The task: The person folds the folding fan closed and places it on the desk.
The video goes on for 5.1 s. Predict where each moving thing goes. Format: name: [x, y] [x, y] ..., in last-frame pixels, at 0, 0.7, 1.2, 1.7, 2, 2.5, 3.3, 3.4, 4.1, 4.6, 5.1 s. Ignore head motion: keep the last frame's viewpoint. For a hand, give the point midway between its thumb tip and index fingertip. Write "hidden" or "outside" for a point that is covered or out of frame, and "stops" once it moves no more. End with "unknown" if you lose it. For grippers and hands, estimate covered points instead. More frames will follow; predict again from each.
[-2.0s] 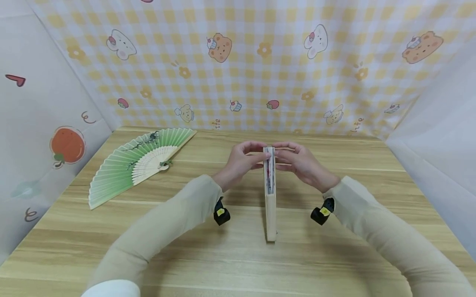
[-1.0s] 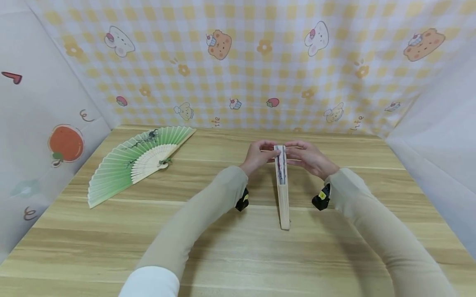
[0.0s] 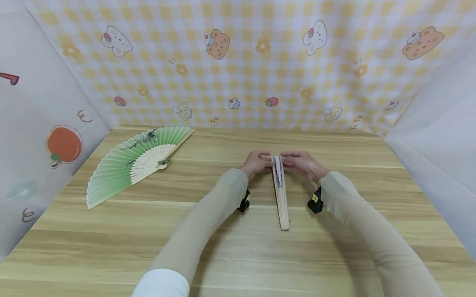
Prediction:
left hand: [271, 159] [270, 161] [261, 156] [235, 156] [215, 160] [169, 160] [88, 170] [86, 172] [88, 185] [88, 192] [86, 195]
right hand: [281, 158] [283, 158] [283, 155] [269, 155] [256, 157] [237, 158] [198, 160] [195, 160] [175, 154] [166, 156] [165, 154]

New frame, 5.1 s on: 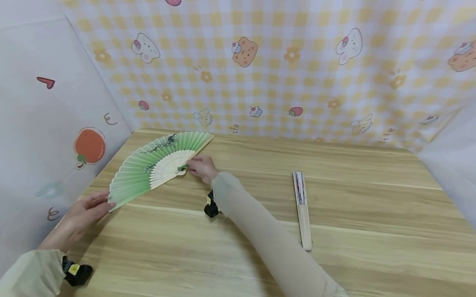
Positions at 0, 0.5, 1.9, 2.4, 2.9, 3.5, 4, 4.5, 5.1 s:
green folding fan: [157, 162] [158, 162] [163, 166] [166, 168] [170, 170] [180, 174] [187, 177] [192, 180] [194, 181]
right hand: [185, 160] [185, 161] [187, 168] [190, 171] [196, 175] [205, 180] [210, 188] [214, 195] [218, 200]

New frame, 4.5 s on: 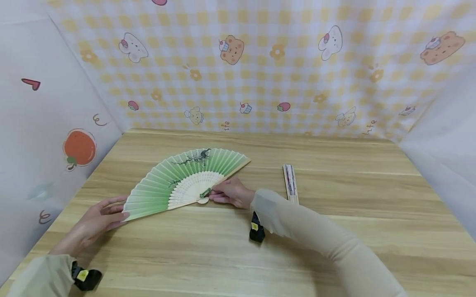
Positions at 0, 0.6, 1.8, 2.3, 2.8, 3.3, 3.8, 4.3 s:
right hand: [208, 190] [212, 195] [237, 154] [237, 157] stops

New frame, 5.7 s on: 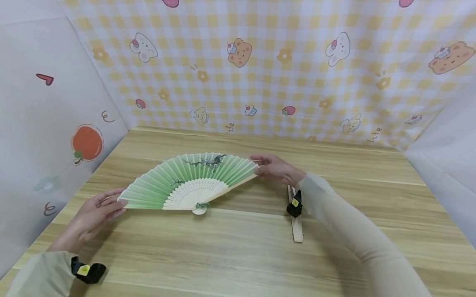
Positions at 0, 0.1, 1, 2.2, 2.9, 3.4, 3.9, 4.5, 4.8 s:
green folding fan: [192, 179] [192, 177] [205, 165] [228, 152] [237, 145] [235, 145] [239, 145] [241, 149] [241, 152]
left hand: [118, 197] [118, 197] [129, 185] [151, 172] [159, 162] [159, 161] [164, 161] [168, 159] [169, 159]
right hand: [251, 165] [252, 165] [271, 160] [290, 152] [302, 151] [302, 151] [305, 150] stops

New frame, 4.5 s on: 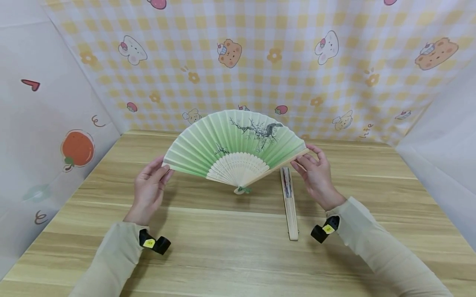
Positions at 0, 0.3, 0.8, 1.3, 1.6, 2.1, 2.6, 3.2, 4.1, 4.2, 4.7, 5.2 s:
green folding fan: [237, 151] [237, 154] [239, 158] [239, 160] [240, 162] [241, 167] [242, 169] [242, 172] [243, 177] [243, 177] [242, 180] [242, 183]
left hand: [163, 162] [165, 162] [168, 162] [171, 162] [172, 161] [178, 161] [182, 159] [186, 158] [193, 156] [195, 155] [200, 153] [204, 153]
right hand: [300, 150] [300, 149] [300, 149] [298, 149] [297, 149] [295, 150] [293, 151] [290, 152] [284, 152] [283, 152] [280, 154] [275, 156]

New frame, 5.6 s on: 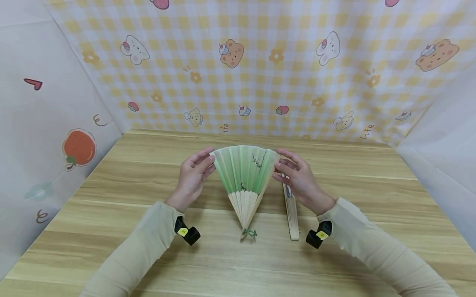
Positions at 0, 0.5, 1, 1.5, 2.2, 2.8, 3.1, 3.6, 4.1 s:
green folding fan: [244, 186] [244, 187] [244, 188] [244, 190] [243, 191] [242, 192] [241, 193] stops
left hand: [210, 153] [213, 153] [217, 153] [218, 152] [222, 153] [224, 153] [225, 154] stops
right hand: [274, 157] [272, 157] [269, 157] [268, 158] [264, 159] [262, 160] [260, 160] [257, 161] [255, 161]

